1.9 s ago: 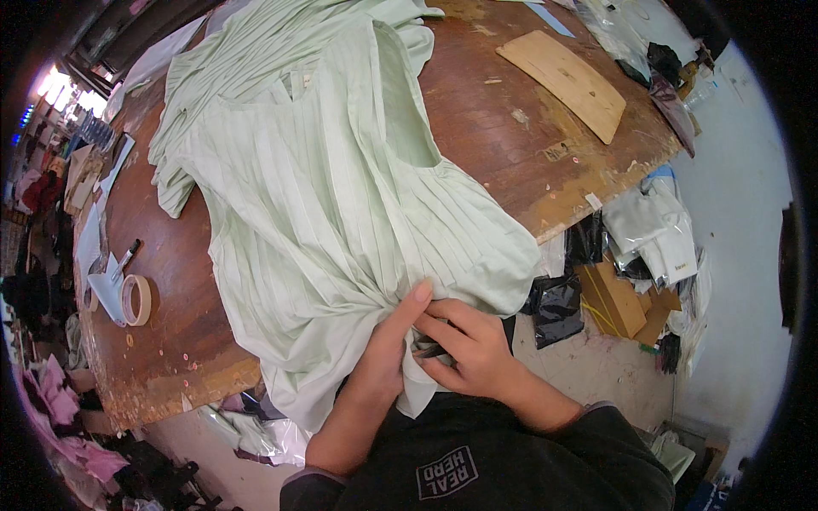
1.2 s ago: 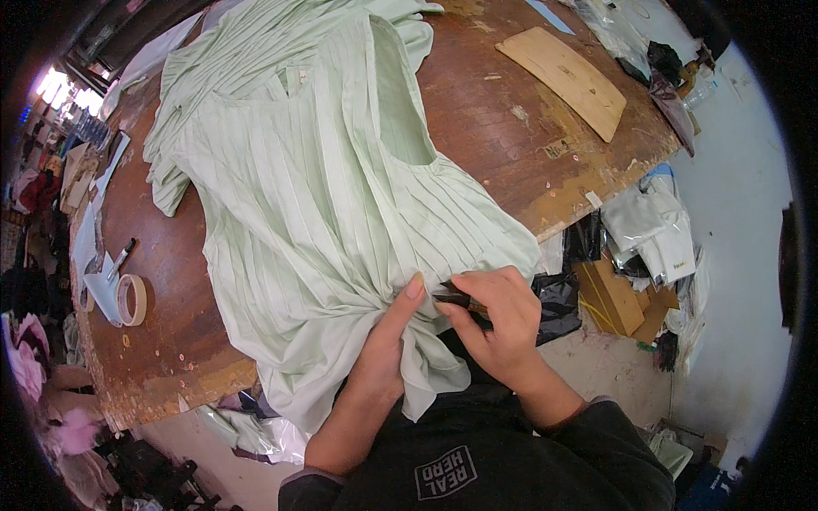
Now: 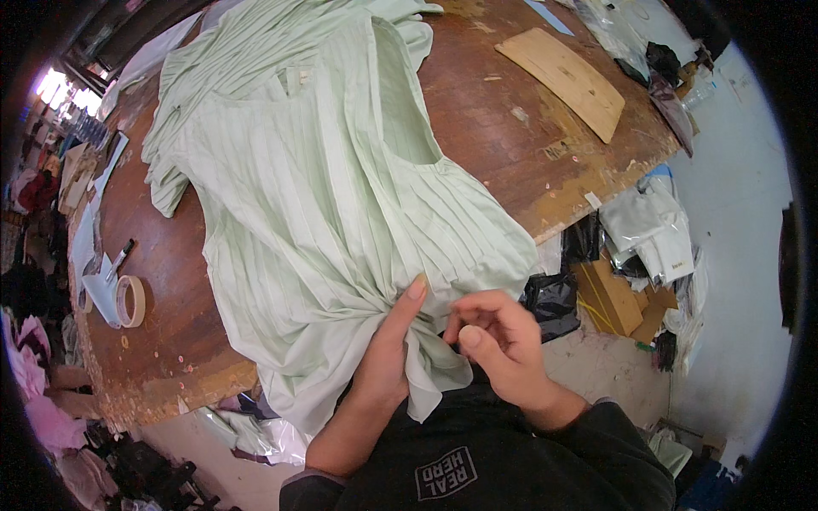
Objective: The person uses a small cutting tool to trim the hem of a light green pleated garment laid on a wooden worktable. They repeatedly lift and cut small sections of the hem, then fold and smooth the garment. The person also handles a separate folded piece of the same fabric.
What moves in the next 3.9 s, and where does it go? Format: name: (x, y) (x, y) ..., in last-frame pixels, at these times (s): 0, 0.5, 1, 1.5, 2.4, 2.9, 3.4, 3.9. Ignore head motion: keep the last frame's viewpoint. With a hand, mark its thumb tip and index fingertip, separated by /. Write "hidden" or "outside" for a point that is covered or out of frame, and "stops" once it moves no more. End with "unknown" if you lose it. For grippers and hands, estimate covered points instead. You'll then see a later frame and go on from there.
black and yellow thread snips: (468, 340) (459, 331) (461, 327) (482, 324) (473, 296) (467, 296) (458, 300) (493, 326)
left hand: (415, 279)/(429, 268) (418, 286)/(438, 301) (421, 284)/(440, 301) (414, 277)/(432, 270) (419, 279)/(430, 265) (417, 282)/(436, 269) stops
right hand: (458, 333)/(453, 308) (459, 299)/(443, 320) (450, 299)/(445, 314) (457, 326)/(453, 294) (458, 304)/(470, 276) (452, 303)/(463, 276) (446, 304)/(452, 283) (475, 324)/(472, 295)

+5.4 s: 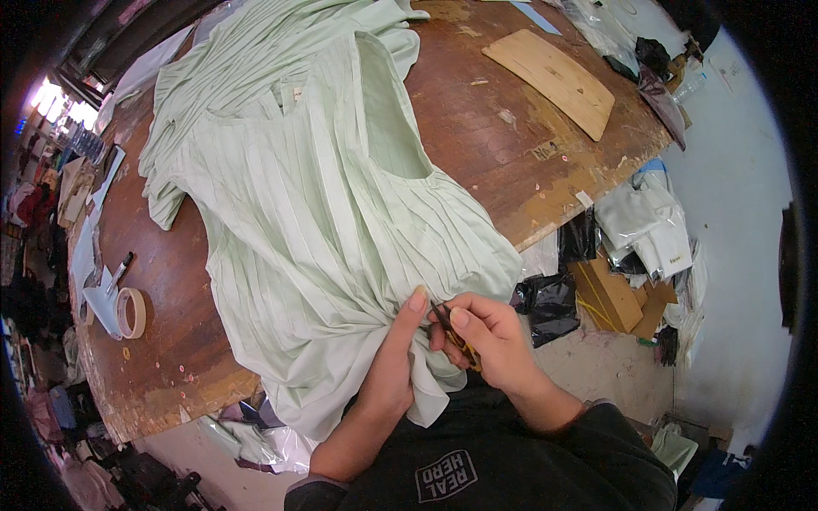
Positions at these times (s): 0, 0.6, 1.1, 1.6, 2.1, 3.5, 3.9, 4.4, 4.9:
black and yellow thread snips: (455, 335) (456, 329) (458, 331) (456, 332) (454, 338) (461, 306) (457, 307) (451, 307) (481, 343)
left hand: (412, 290)/(436, 306) (412, 285)/(439, 308) (413, 289)/(437, 296) (415, 290)/(437, 290) (399, 290)/(423, 273) (416, 288)/(433, 276) stops
right hand: (453, 311)/(433, 323) (449, 304)/(438, 319) (447, 303)/(440, 318) (444, 306)/(438, 318) (433, 342)/(426, 293) (446, 315)/(455, 285) (446, 314)/(452, 287) (443, 314)/(446, 292) (484, 322)/(457, 311)

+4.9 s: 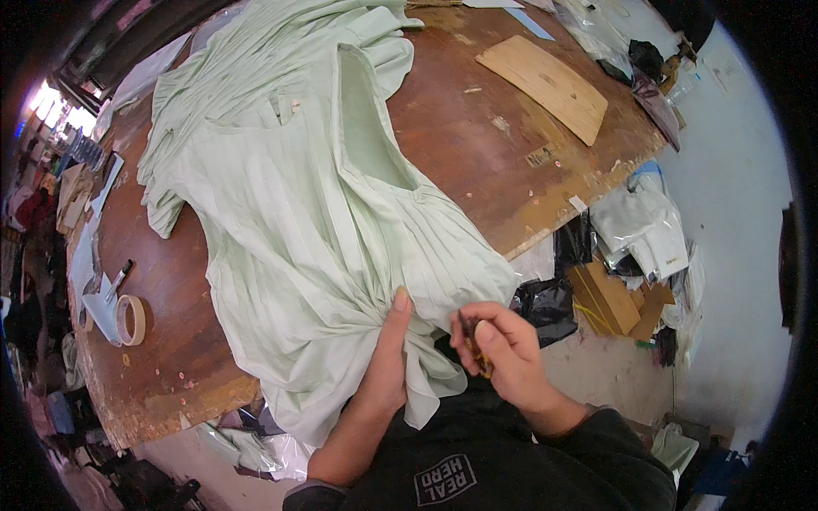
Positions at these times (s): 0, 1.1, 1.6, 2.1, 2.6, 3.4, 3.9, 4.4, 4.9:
black and yellow thread snips: (477, 347) (460, 314) (490, 316) (460, 332) (455, 310) (455, 311) (455, 313) (456, 316) (462, 319)
left hand: (400, 293)/(430, 285) (407, 294)/(422, 281) (396, 293)/(421, 277) (409, 296)/(419, 283) (409, 296)/(423, 283) (413, 296)/(431, 284) (416, 304)/(437, 289) stops
right hand: (479, 327)/(453, 317) (450, 319)/(457, 296) (458, 320)/(473, 292) (433, 346)/(447, 306) (439, 317)/(451, 291) (437, 315)/(448, 294) (438, 318)/(449, 297) (439, 319)/(448, 301) (446, 320)/(455, 302)

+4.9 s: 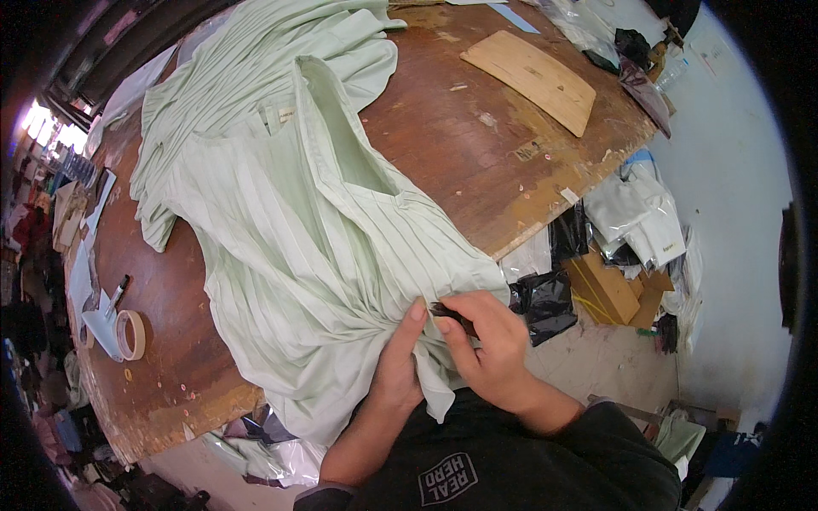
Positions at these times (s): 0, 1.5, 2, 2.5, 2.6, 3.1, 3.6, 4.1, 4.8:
black and yellow thread snips: (456, 318) (495, 314) (489, 313) (485, 312) (466, 345) (450, 339) (449, 337) (491, 327) (441, 359)
left hand: (410, 306)/(434, 291) (411, 309)/(431, 288) (376, 312)/(398, 286) (392, 308)/(408, 291) (395, 310)/(409, 293) (393, 306)/(421, 309) (392, 303)/(420, 304) (392, 310)/(414, 294) (399, 292)/(418, 284)
right hand: (441, 320)/(449, 301) (459, 308)/(481, 270) (447, 307)/(462, 276) (472, 307)/(464, 295) (458, 329)/(438, 327) (445, 310)/(416, 334) (439, 310)/(418, 333) (450, 339)/(445, 306) (426, 371)/(419, 323)

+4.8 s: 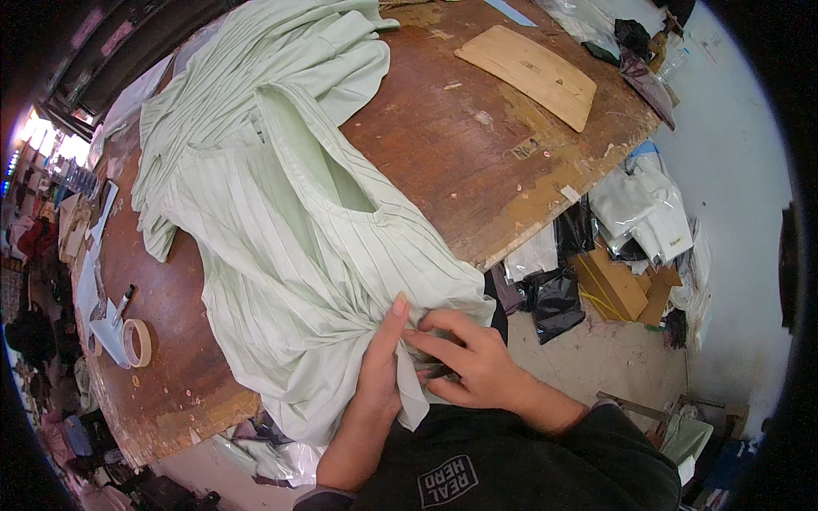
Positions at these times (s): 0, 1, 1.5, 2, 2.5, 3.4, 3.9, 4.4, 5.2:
black and yellow thread snips: (437, 365) (455, 350) (454, 347) (453, 348) (460, 337) (456, 337) (482, 330) (455, 355) (443, 377)
left hand: (393, 298)/(415, 289) (394, 293)/(429, 303) (391, 289)/(431, 310) (394, 294)/(431, 298) (390, 297)/(418, 282) (399, 300)/(415, 286) (392, 300)/(416, 286) (367, 315)/(397, 289) (372, 314)/(397, 289)
right hand: (423, 376)/(413, 330) (446, 321)/(423, 342) (443, 321)/(422, 340) (435, 320)/(423, 337) (429, 351)/(434, 301) (429, 331)/(431, 309) (450, 314)/(452, 307) (432, 341)/(428, 318) (428, 374)/(416, 345)

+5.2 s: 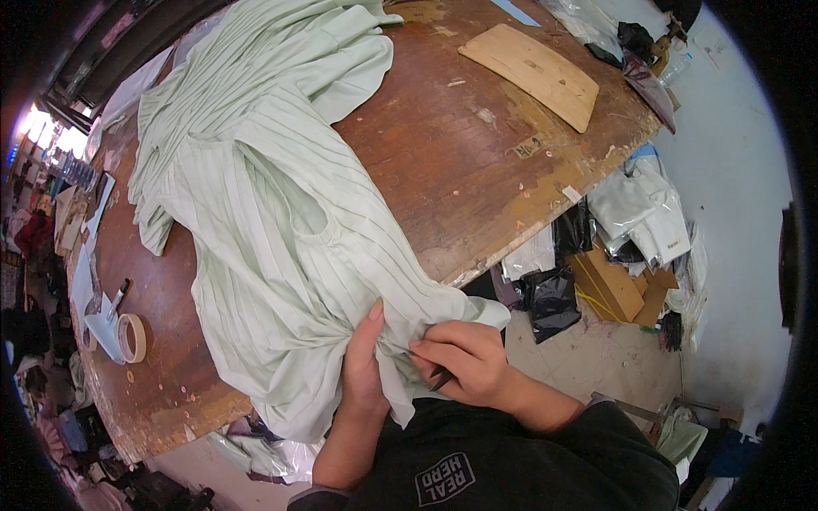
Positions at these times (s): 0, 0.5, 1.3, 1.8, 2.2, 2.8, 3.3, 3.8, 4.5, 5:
black and yellow thread snips: (442, 376) (460, 360) (441, 371) (445, 360) (462, 338) (433, 325) stops
left hand: (371, 312)/(396, 286) (368, 313)/(395, 289) (376, 312)/(388, 296) (385, 309)/(395, 296) stops
right hand: (427, 373)/(416, 343) (428, 347)/(430, 327) (422, 363)/(407, 336) (428, 344)/(415, 318) (423, 335)/(427, 300) (424, 334)/(429, 308) (419, 331)/(424, 309) stops

